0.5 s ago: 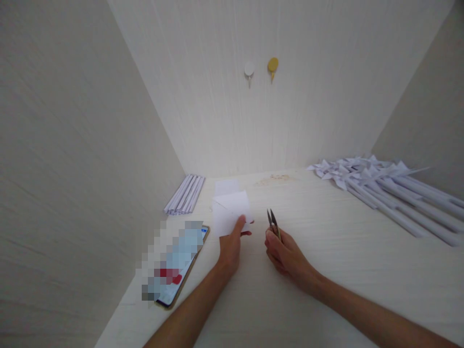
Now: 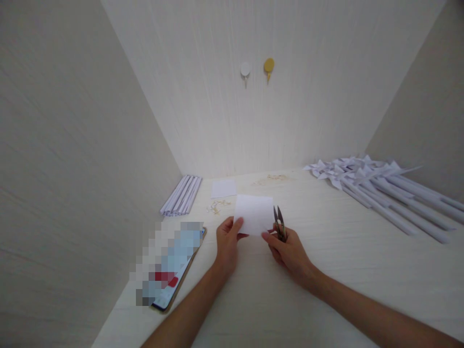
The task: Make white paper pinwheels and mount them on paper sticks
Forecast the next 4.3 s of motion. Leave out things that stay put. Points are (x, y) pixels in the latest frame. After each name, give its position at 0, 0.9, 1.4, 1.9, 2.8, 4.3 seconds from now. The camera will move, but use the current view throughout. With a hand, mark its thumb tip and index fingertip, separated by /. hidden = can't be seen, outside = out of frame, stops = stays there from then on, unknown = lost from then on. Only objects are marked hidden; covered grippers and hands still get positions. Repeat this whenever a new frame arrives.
white paper square with corner slits: (254, 215) (248, 222) (242, 218) (244, 219) (223, 215) (227, 215)
metal thread snips: (280, 224) (279, 223) (275, 227) (275, 227) (261, 240) (257, 239)
left hand: (245, 218)/(246, 221) (258, 232)/(257, 229) (252, 225)/(253, 239) (257, 228)/(255, 241) (238, 216)/(243, 221) (242, 217)/(246, 222)
right hand: (260, 231)/(270, 236) (263, 229)/(275, 239) (255, 243)/(263, 242) (255, 239)/(265, 242) (261, 234)/(258, 252) (254, 238)/(263, 260)

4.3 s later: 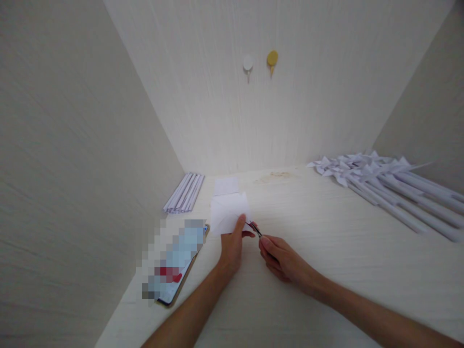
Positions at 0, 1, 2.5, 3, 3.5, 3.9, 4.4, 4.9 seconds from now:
white paper square with corner slits: (230, 213) (244, 216) (246, 214) (250, 215) stops
metal thread snips: (261, 237) (279, 228) (280, 225) stops
left hand: (245, 214)/(249, 220) (257, 221)/(255, 221) (254, 219)/(253, 231) (257, 222)/(255, 235) (260, 225)/(258, 234) (257, 223)/(255, 235) (259, 225)/(257, 237) (258, 223)/(256, 239)
right hand: (258, 236)/(267, 257) (258, 234)/(263, 236) (260, 239)/(265, 238) (260, 234)/(268, 239) (262, 229)/(273, 240) (261, 230)/(268, 237) (259, 234)/(273, 241) (261, 230)/(272, 239)

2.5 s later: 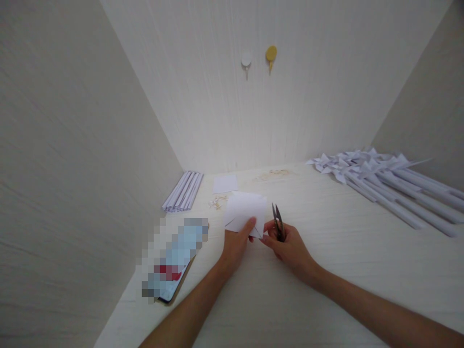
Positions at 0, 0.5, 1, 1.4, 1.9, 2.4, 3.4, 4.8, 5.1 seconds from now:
white paper square with corner slits: (245, 212) (249, 213) (250, 213) (248, 212) (250, 213) (249, 214) (249, 215) (230, 210) (230, 210)
metal thread snips: (278, 222) (279, 223) (278, 221) (277, 221) (277, 222) (277, 221) (280, 220) (261, 234) (261, 233)
left hand: (253, 217)/(252, 229) (256, 220)/(254, 232) (259, 223)/(257, 232) (256, 221)/(254, 233) (258, 222)/(256, 235) (257, 221)/(255, 237) (257, 220)/(254, 236) (245, 211)/(244, 212) (244, 212)/(244, 212)
right hand: (259, 237)/(264, 235) (259, 232)/(267, 236) (261, 227)/(272, 238) (260, 227)/(267, 234) (258, 231)/(272, 239) (260, 228)/(270, 236) (260, 230)/(272, 233) (259, 230)/(265, 250) (258, 229)/(267, 251)

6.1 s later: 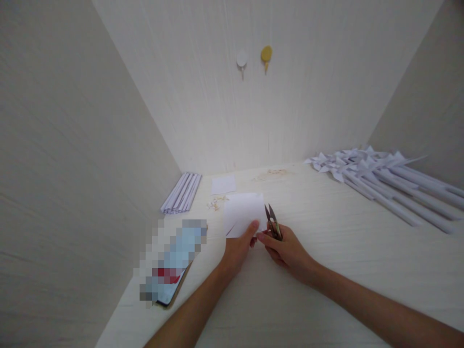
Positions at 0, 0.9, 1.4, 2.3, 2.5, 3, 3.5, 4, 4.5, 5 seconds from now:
white paper square with corner slits: (244, 214) (252, 217) (256, 219) (248, 213) (243, 213) (245, 213) (251, 216) (230, 210) stops
metal thread snips: (273, 222) (277, 218) (288, 212) (278, 219) (277, 221) (277, 221) (278, 220) (266, 235) stops
left hand: (255, 219)/(252, 235) (228, 206)/(243, 214) (263, 227)/(260, 226) (260, 224)/(260, 235) (257, 222)/(257, 232) (259, 224)/(259, 235) (260, 225)/(263, 234) (244, 213)/(245, 214) stops
right hand: (256, 232)/(263, 239) (264, 234)/(275, 235) (272, 217)/(282, 223) (265, 233)/(271, 234) (260, 236)/(266, 234) (261, 228)/(269, 235) (261, 228)/(273, 235) (263, 226)/(263, 244) (261, 228)/(268, 252) (261, 228)/(268, 252)

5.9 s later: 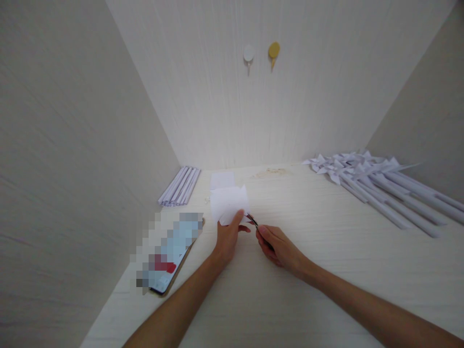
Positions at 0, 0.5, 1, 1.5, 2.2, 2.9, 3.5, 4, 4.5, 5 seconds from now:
white paper square with corner slits: (229, 206) (226, 204) (229, 206) (230, 205) (231, 205) (231, 205) (244, 208) (241, 208) (242, 208) (245, 207)
metal thread snips: (260, 230) (262, 220) (276, 196) (261, 175) stops
left hand: (244, 210)/(245, 210) (240, 207)/(242, 210) (242, 209)/(245, 215) (242, 210)/(244, 215) (242, 210)/(245, 215) (244, 210)/(245, 215) (253, 218)/(255, 226) (250, 216)/(250, 222) (251, 216)/(251, 223) (253, 217)/(252, 224)
right hand: (257, 223)/(264, 247) (263, 219)/(258, 230) (275, 200)/(275, 198) (262, 177)/(262, 178) (258, 179)/(261, 180) (256, 205)/(255, 214) (256, 218)/(257, 226) (253, 229)/(255, 227) (255, 224)/(255, 225) (252, 225)/(255, 230)

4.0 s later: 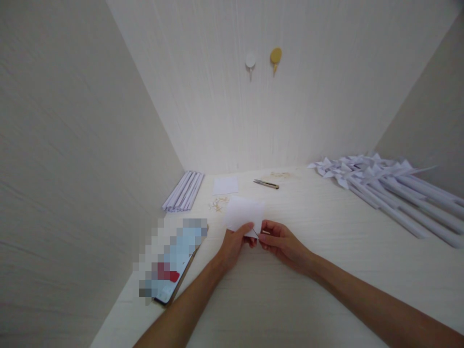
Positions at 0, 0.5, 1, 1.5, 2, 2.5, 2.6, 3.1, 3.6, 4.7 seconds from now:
white paper square with corner slits: (244, 216) (246, 216) (249, 215) (247, 215) (253, 217) (251, 214) (250, 214) (251, 213) (254, 217) (253, 217)
left hand: (254, 224)/(254, 231) (255, 224)/(256, 231) (257, 225)/(256, 232) (248, 218)/(246, 223) (257, 224)/(254, 225) stops
right hand: (257, 238)/(259, 236) (259, 233)/(259, 234) (256, 234)/(259, 239) (253, 238)/(255, 237) (270, 217)/(274, 221) (259, 229)/(261, 239) (257, 232)/(262, 239) (259, 235)/(261, 240) (258, 239)/(259, 244) (256, 246)/(256, 245)

